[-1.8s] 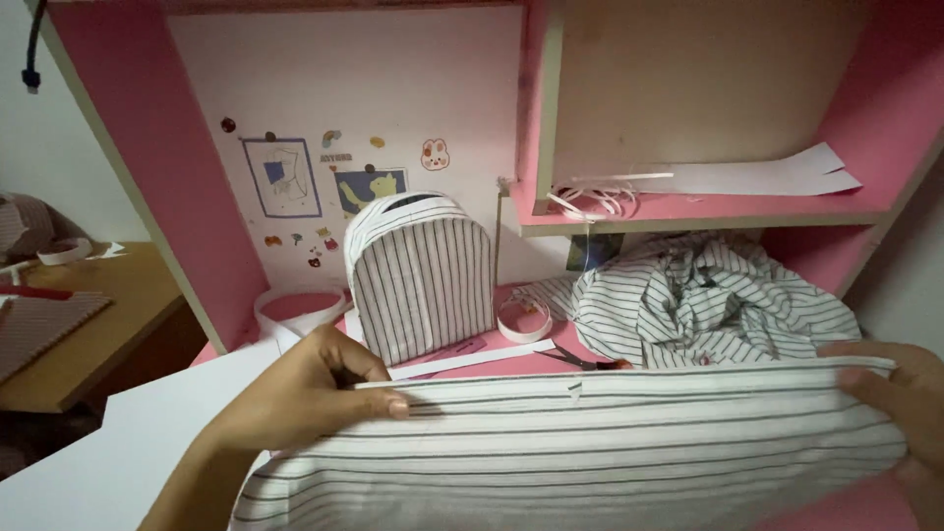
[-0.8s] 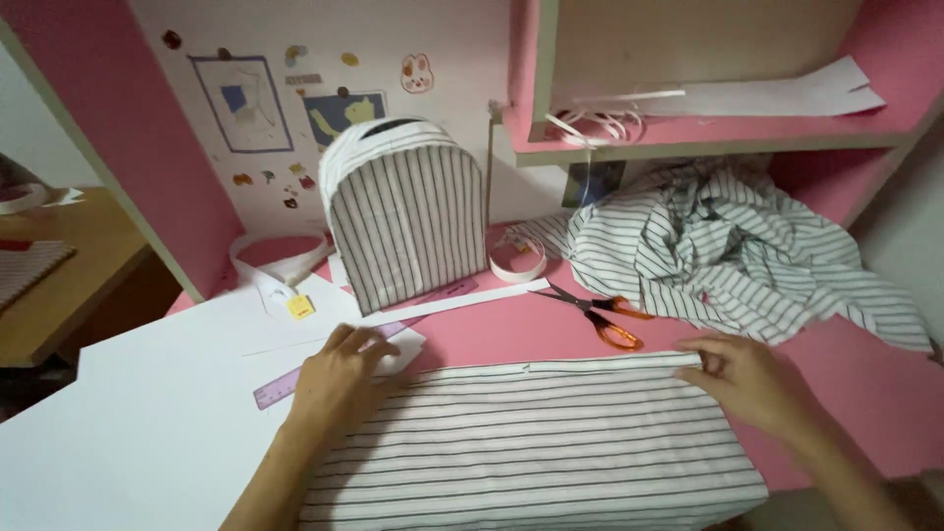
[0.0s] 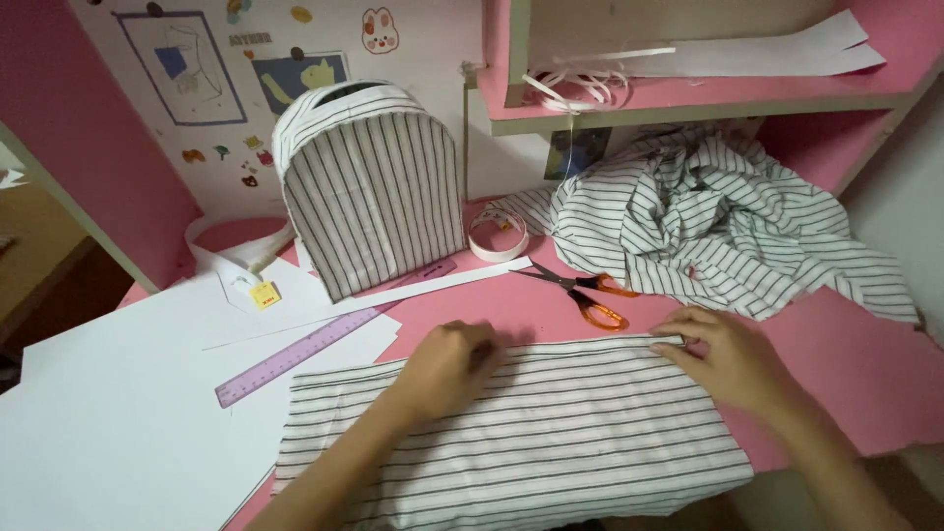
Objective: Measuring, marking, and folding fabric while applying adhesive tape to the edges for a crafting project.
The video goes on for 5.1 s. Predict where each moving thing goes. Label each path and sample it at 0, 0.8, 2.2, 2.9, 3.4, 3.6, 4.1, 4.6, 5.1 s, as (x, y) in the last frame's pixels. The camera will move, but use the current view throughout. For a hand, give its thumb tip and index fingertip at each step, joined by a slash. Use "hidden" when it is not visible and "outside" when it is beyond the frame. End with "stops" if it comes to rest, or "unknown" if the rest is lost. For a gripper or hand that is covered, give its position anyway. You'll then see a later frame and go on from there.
folded striped fabric panel: (509, 431) (516, 437) (530, 442) stops
thin white adhesive tape strip: (571, 140) (571, 140) (571, 140) (566, 131) (520, 301) (505, 342) (497, 354) (502, 361) (509, 372)
left hand: (501, 350)/(514, 350) (418, 374)/(430, 351) (509, 419)/(521, 362) (499, 399)/(516, 362) (425, 297)/(434, 275) (459, 334)/(456, 321) (448, 354)/(447, 346) (446, 339)/(453, 322) (463, 344)/(465, 328)
right hand: (657, 356)/(652, 332) (615, 354)/(604, 340) (593, 143)/(589, 133) (561, 153)/(560, 155) (555, 300)/(573, 338) (548, 339)/(553, 376) (541, 361)/(545, 388) (544, 370)/(564, 399) (561, 382)/(561, 411)

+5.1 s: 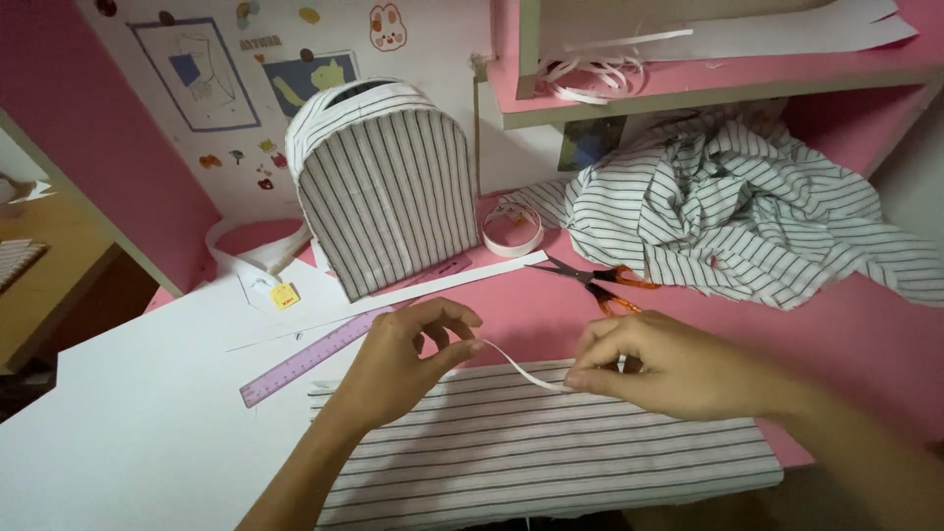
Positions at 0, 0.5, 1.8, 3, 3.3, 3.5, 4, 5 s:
thin white adhesive tape strip: (522, 370) (530, 357) (503, 340) (512, 368) stops
left hand: (475, 343)/(477, 327) (474, 350)/(474, 353) (422, 352)/(403, 370) (426, 376)/(415, 382) (423, 375)/(413, 383) stops
right hand: (575, 381)/(576, 409) (594, 377)/(585, 381) (589, 326)/(581, 339) (594, 358)/(604, 372) (592, 361)/(600, 372) (591, 363)/(597, 373) (594, 364)/(604, 380) (594, 371)/(640, 365)

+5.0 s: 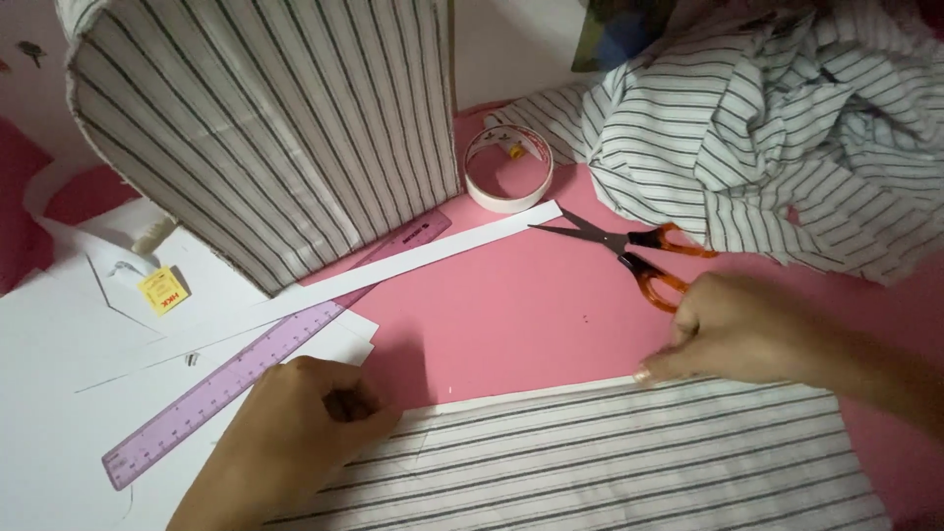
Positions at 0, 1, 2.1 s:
thin white adhesive tape strip: (524, 395) (502, 384) (502, 384)
left hand: (390, 418)/(368, 438) (384, 424)/(337, 440) (368, 442)/(359, 429)
right hand: (638, 381)/(714, 383) (514, 495)/(514, 378) outside/(393, 429)

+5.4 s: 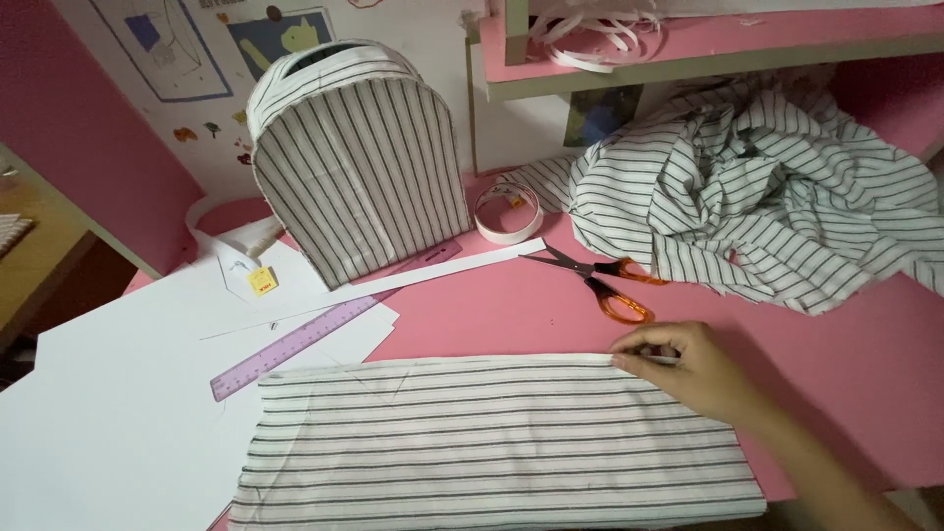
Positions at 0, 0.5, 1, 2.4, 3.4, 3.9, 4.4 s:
thin white adhesive tape strip: (501, 360) (501, 360) (501, 360) (501, 360) (438, 364) (378, 336) (215, 405)
left hand: (2, 468)/outside (71, 463)/(54, 490) unknown
right hand: (617, 360)/(603, 355) (618, 361)/(604, 357) (616, 364)/(606, 355) (613, 370)/(604, 367) (612, 366)/(600, 348) (618, 371)/(611, 334) (617, 316)/(615, 295)

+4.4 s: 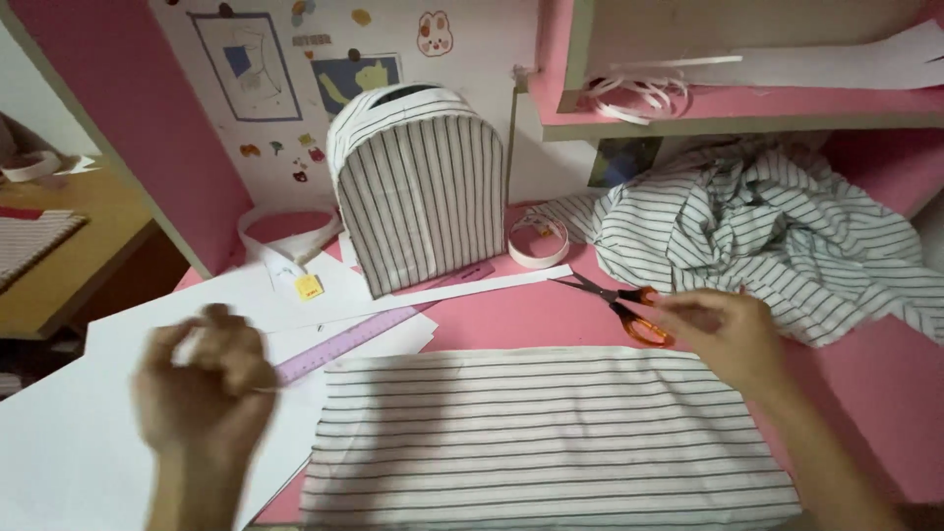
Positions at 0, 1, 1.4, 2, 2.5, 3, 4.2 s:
thin white adhesive tape strip: (268, 389) (712, 64) (691, 70) (691, 70) (691, 70) hidden hidden
left hand: (199, 327)/(205, 316) (390, 256)/(405, 261) (468, 313)/(481, 298) (504, 412)/(523, 369) (551, 423)/(558, 353) (587, 434)/(570, 365) (525, 430)/(519, 367)
right hand: (651, 325)/(649, 309) (738, 31)/outside (649, 309)/(639, 284) (615, 392)/(602, 367) (611, 394)/(604, 367) (624, 409)/(581, 372) (594, 425)/(581, 366)

